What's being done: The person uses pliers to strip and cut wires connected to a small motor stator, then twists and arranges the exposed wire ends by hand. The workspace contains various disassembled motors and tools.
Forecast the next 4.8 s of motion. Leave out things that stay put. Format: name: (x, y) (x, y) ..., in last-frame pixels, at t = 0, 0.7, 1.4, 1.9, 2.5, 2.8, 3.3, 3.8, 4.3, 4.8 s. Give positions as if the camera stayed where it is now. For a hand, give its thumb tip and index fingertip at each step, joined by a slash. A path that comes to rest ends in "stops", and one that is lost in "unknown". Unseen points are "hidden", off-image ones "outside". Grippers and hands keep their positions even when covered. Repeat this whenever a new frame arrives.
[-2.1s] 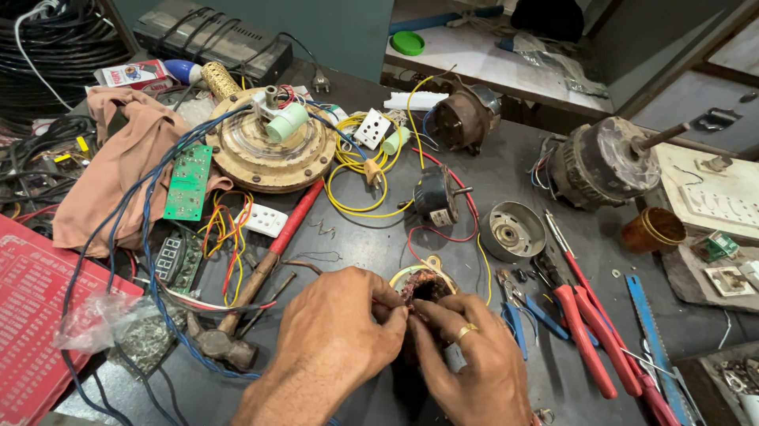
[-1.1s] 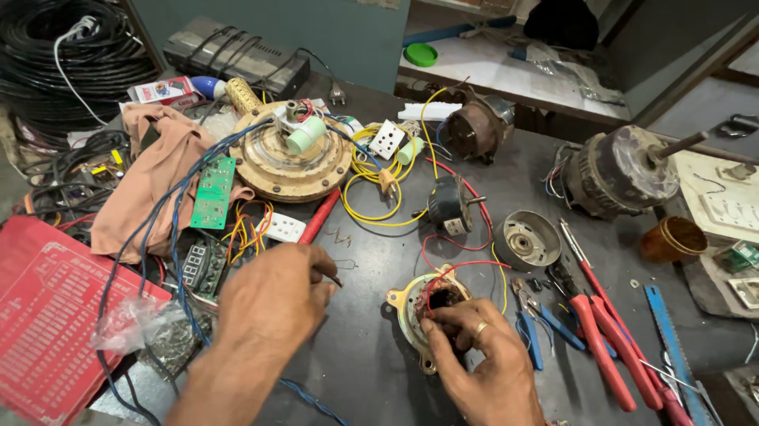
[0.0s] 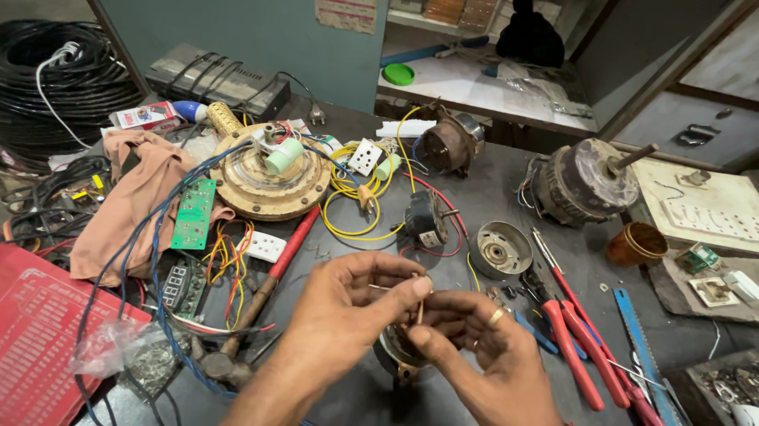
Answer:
short tan insulating sleeve: (420, 308) hidden hidden hidden (444, 318) (453, 298) (499, 276) (499, 273) (503, 269) (512, 265)
thin red stator lead wire: (398, 280) (399, 270) (399, 270) (399, 270) (399, 270) (399, 270) (399, 270) (388, 255) (398, 249) (441, 265)
left hand: (421, 289)/(420, 277) (385, 295)/(365, 291) (388, 283)/(359, 267) (456, 309)/(445, 277) (440, 296)/(439, 292) (422, 275)/(424, 268) (385, 276)/(363, 276) (378, 267)/(368, 267) (383, 257)/(380, 248) (419, 271)/(418, 264)
right hand: (423, 340)/(425, 308) (517, 287)/(516, 278) (551, 281)/(551, 274) (488, 316)/(487, 307) (459, 331)/(454, 313) (466, 325)/(456, 301) (501, 295)/(498, 285) (501, 293)/(498, 282) (503, 289)/(498, 276) (520, 276)/(516, 262)

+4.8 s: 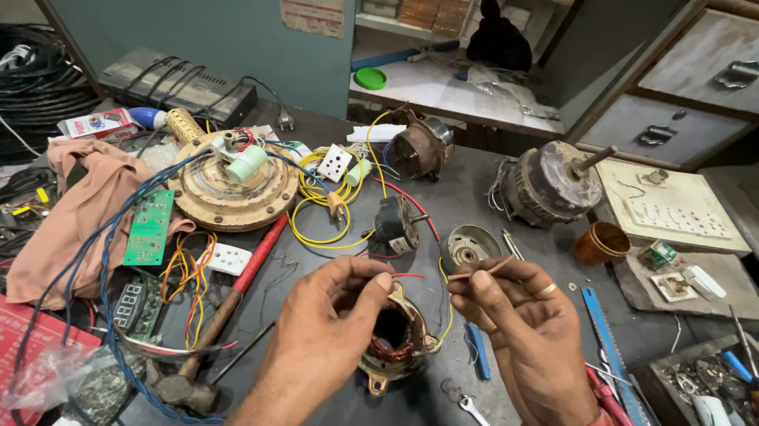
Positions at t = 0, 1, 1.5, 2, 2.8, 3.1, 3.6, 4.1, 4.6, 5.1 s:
short tan insulating sleeve: (479, 271) (473, 274) (472, 274) (459, 278) (462, 276) (462, 277) (459, 281) (456, 285) (448, 289) (441, 297)
thin red stator lead wire: (403, 276) (413, 274) (413, 274) (417, 283) (420, 291) (423, 293) (419, 299) (417, 305) (405, 309) (398, 314)
left hand: (384, 281)/(385, 273) (395, 278)/(390, 271) (397, 277)/(393, 273) (409, 291)/(407, 280) (419, 298)/(420, 288) (415, 300)/(416, 288) (414, 309)/(415, 298) (416, 314)/(412, 303) (415, 319)/(406, 296) (407, 330)/(400, 297)
right hand: (487, 282)/(482, 268) (478, 286)/(476, 272) (477, 284)/(473, 271) (466, 288)/(464, 281) (465, 286)/(465, 281) (462, 289)/(460, 281) (455, 293)/(457, 286) (453, 296)/(457, 289) (445, 304)/(449, 295) (430, 314)/(429, 308)

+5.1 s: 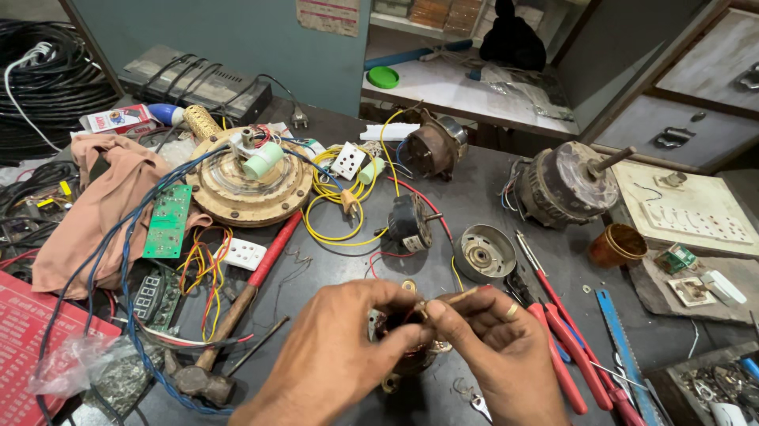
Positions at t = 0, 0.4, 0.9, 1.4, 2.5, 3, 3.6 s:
short tan insulating sleeve: (452, 298) hidden hidden hidden hidden (423, 348) (426, 354)
thin red stator lead wire: (412, 314) hidden hidden hidden hidden (475, 328) (473, 335)
left hand: (420, 330)/(412, 297) (450, 315)/(451, 299) (441, 301)/(437, 293) (434, 298)/(429, 293) (463, 329)/(473, 307) (391, 368)/(409, 338) (386, 352)/(398, 344)
right hand: (441, 315)/(439, 309) (431, 330)/(432, 309) (424, 336)/(426, 304) (410, 350)/(407, 325) (428, 355)/(422, 321) (444, 352)/(428, 346) (441, 356)/(433, 352)

